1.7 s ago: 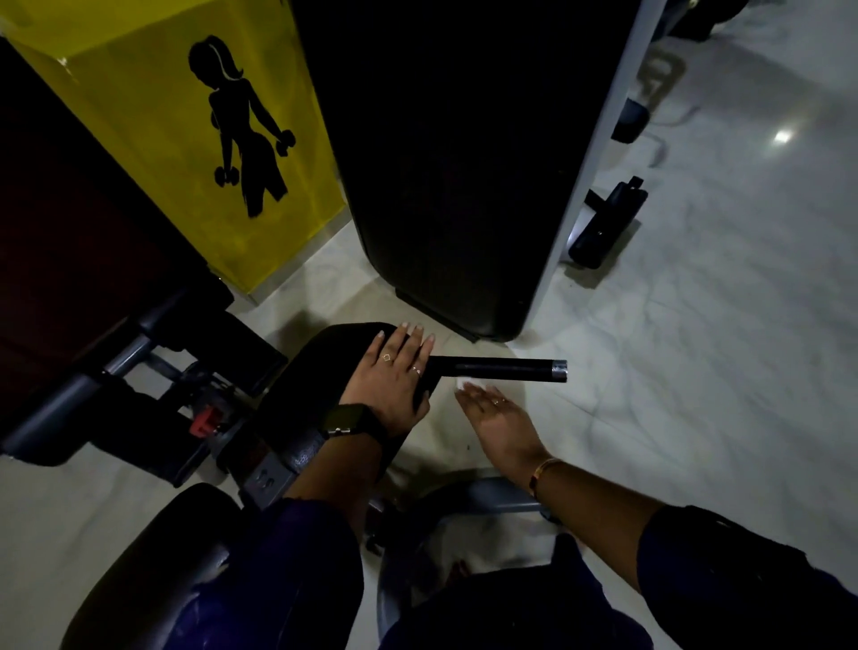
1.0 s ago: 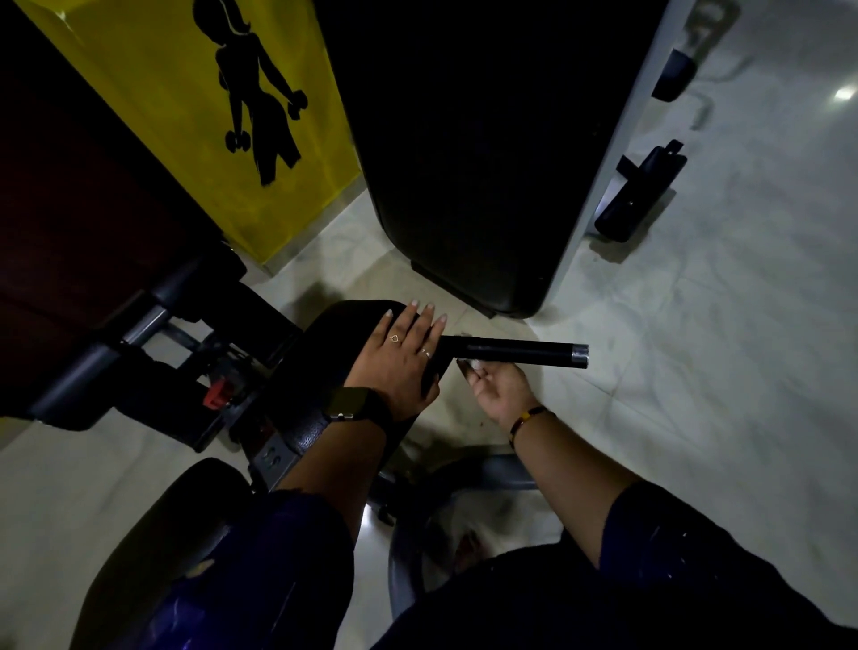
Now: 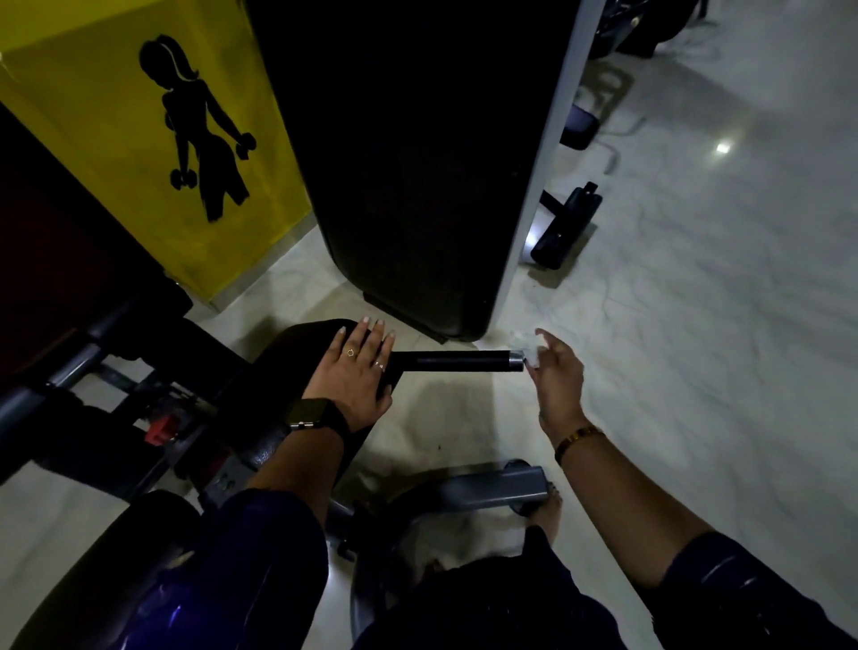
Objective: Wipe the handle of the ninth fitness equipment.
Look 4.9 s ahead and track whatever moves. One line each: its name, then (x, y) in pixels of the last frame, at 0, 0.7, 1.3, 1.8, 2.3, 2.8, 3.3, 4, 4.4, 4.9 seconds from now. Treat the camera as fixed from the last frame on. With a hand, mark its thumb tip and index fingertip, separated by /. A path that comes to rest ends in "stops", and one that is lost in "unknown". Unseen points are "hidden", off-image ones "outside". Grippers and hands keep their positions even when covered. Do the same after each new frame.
white cleaning wipe: (532, 351) hidden hidden hidden hidden (458, 343) (456, 344) (453, 346) (456, 344) (459, 342)
right hand: (541, 349)/(534, 330) (429, 375)/(415, 353) (442, 378)/(425, 356) (418, 362)/(400, 345) (432, 370)/(418, 345) (479, 382)/(465, 345) (516, 379)/(505, 347) (475, 374)/(461, 347) (410, 357)/(395, 346) (422, 356)/(411, 342)

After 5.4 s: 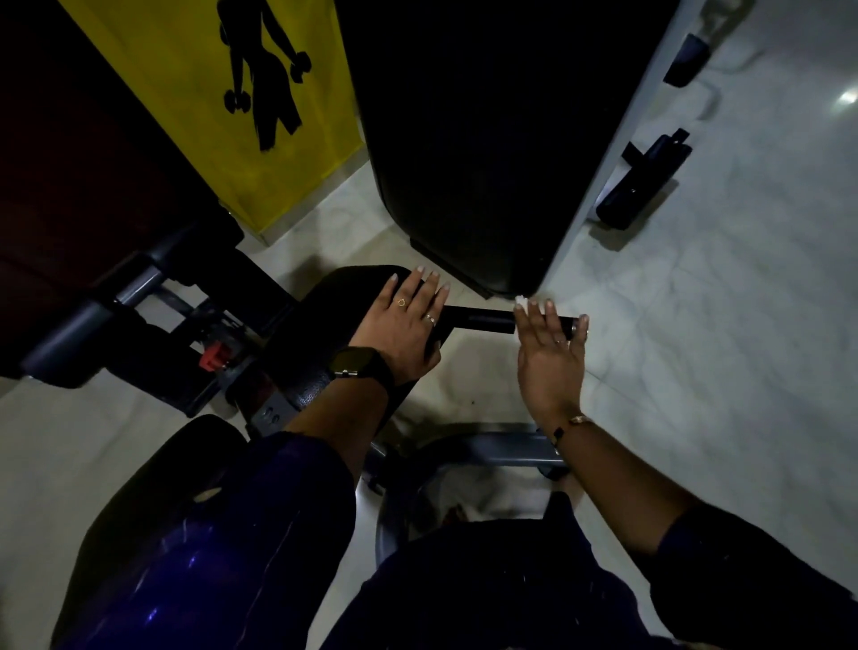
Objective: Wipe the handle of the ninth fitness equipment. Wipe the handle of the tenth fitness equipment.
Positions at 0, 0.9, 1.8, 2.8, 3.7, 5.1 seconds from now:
white cleaning wipe: (521, 302) (505, 302) hidden (433, 309) (434, 472) outside
left hand: (439, 335)/(444, 277) (440, 337)/(444, 279) (440, 336)/(443, 278) (420, 302)/(426, 310) (409, 465)/(427, 469) outside
right hand: (535, 353)/(528, 307) (515, 343)/(508, 307) (578, 313)/(561, 298) (443, 313)/(444, 302) (460, 465)/(433, 461) outside

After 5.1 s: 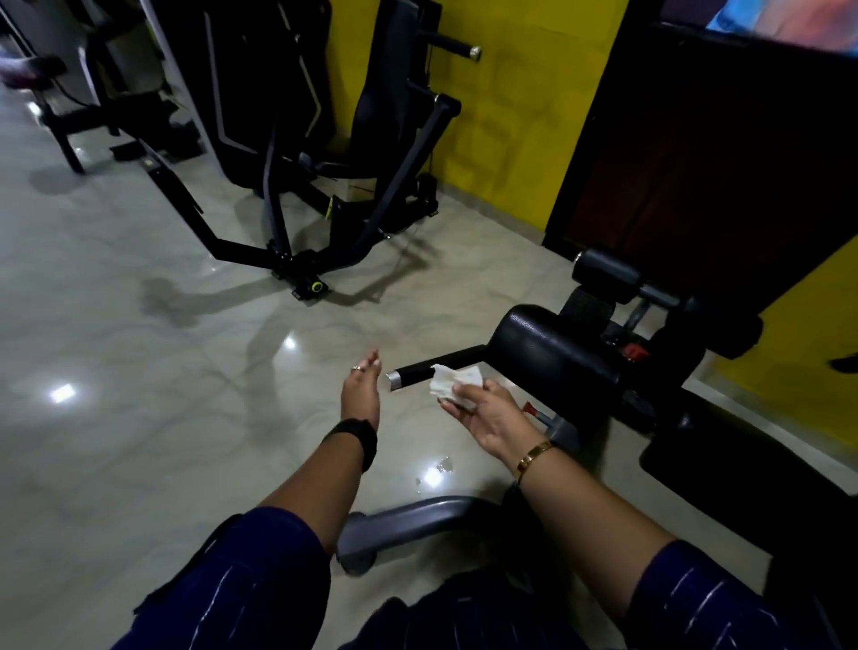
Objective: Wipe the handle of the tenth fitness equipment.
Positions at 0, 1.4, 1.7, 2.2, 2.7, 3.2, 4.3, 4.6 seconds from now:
white cleaning wipe: (454, 383) hidden (429, 361) (437, 359) (435, 352) (412, 361) (447, 356) (434, 352)
left hand: (378, 366)/(377, 353) (347, 379)/(375, 379) (397, 398)/(370, 367) (417, 380)/(393, 347) (412, 384)/(395, 350) (411, 386)/(397, 351) (393, 379)/(384, 344) (406, 372)/(402, 334)
right hand: (451, 387)/(458, 380) (396, 386)/(378, 382) (459, 364)/(432, 357) (476, 376)/(439, 362) (464, 384)/(432, 362) (447, 376)/(421, 361) (467, 376)/(459, 357) (447, 380)/(435, 355)

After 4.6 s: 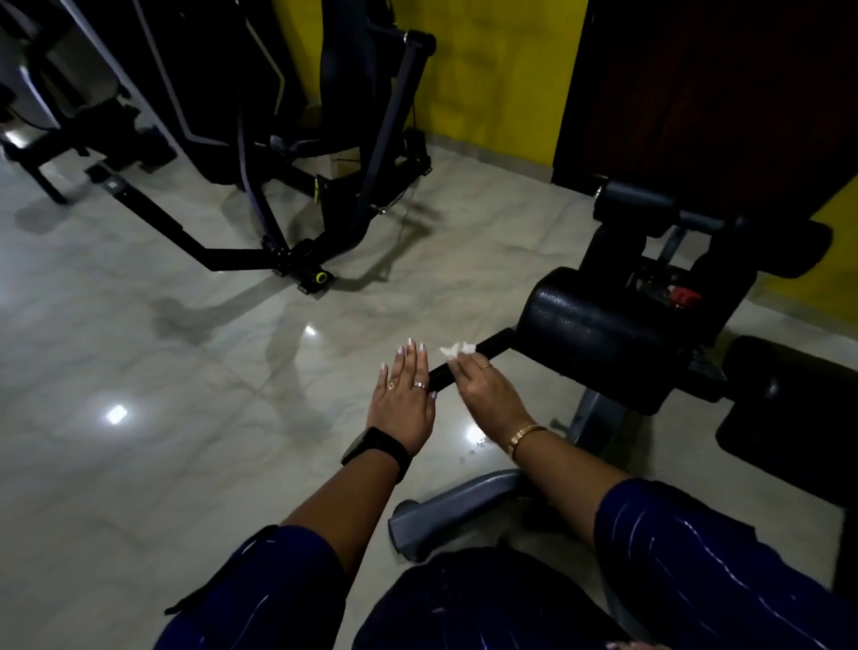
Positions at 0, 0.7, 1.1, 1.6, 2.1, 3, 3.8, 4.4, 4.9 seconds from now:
white cleaning wipe: (457, 351) (484, 340) (478, 333) (475, 343) (482, 337) (418, 383) (487, 370) (453, 396) (476, 362)
left hand: (429, 384)/(416, 340) (425, 386)/(430, 344) (427, 384)/(420, 342) (430, 394)/(412, 364) (428, 388)/(408, 352) (397, 356)/(401, 357) (440, 384)/(433, 351) (436, 383)/(431, 352) (433, 401)/(433, 358)
right hand: (477, 381)/(459, 354) (480, 361)/(466, 341) (495, 365)/(478, 338) (512, 371)/(481, 348) (517, 372)/(485, 347) (450, 408)/(411, 384) (486, 367)/(484, 359) (453, 393)/(447, 383) (469, 364)/(475, 357)

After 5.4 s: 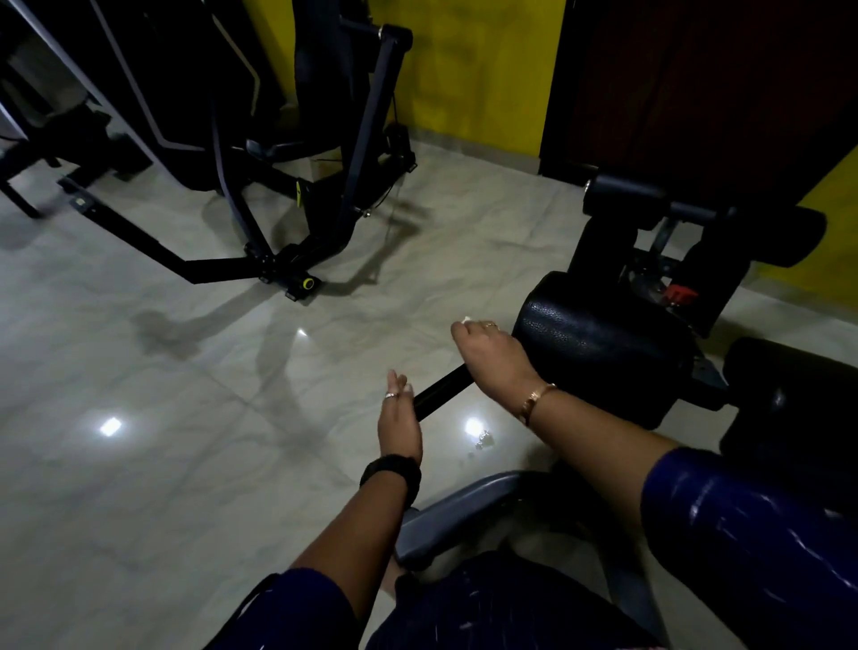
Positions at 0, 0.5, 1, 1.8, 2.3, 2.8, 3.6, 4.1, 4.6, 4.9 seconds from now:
white cleaning wipe: (465, 320) hidden hidden (445, 370) (463, 358) (416, 379) (420, 385) (388, 423) (401, 405) (447, 372)
left hand: (406, 389)/(392, 371) (362, 399)/(378, 401) (361, 395)/(387, 399) (429, 421)/(393, 374) (420, 409)/(393, 369) (418, 408)/(393, 369) (371, 398)/(398, 394) (364, 387)/(397, 392) (381, 374)/(404, 376) (411, 360)/(441, 365)
right hand: (483, 347)/(465, 337) (438, 365)/(437, 355) (411, 436)/(400, 437) (474, 363)/(456, 362) (483, 359)/(473, 348) (458, 412)/(429, 394) (449, 418)/(422, 389) (415, 438)/(393, 427) (432, 440)/(406, 405) (471, 386)/(449, 356)

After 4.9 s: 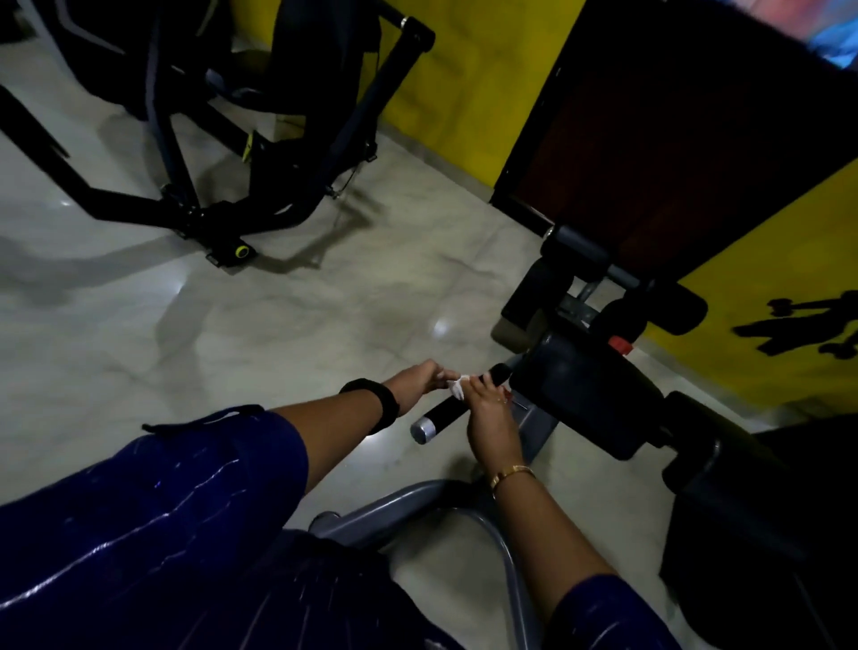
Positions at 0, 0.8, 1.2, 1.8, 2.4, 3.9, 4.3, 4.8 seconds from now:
white cleaning wipe: (460, 387) (468, 387) (458, 385) (457, 400) (475, 388) (468, 400) (497, 383) hidden
left hand: (437, 373)/(460, 381) (486, 348)/(515, 370) (520, 368)/(548, 397) (518, 376)/(561, 400) (515, 372)/(552, 402) (525, 357)/(527, 374) stops
right hand: (483, 404)/(463, 372) (485, 420)/(482, 374) (452, 412)/(478, 381) (414, 411)/(453, 414) (448, 385)/(478, 406) (442, 393)/(467, 410) (481, 358)/(499, 365) (470, 373)/(486, 399)

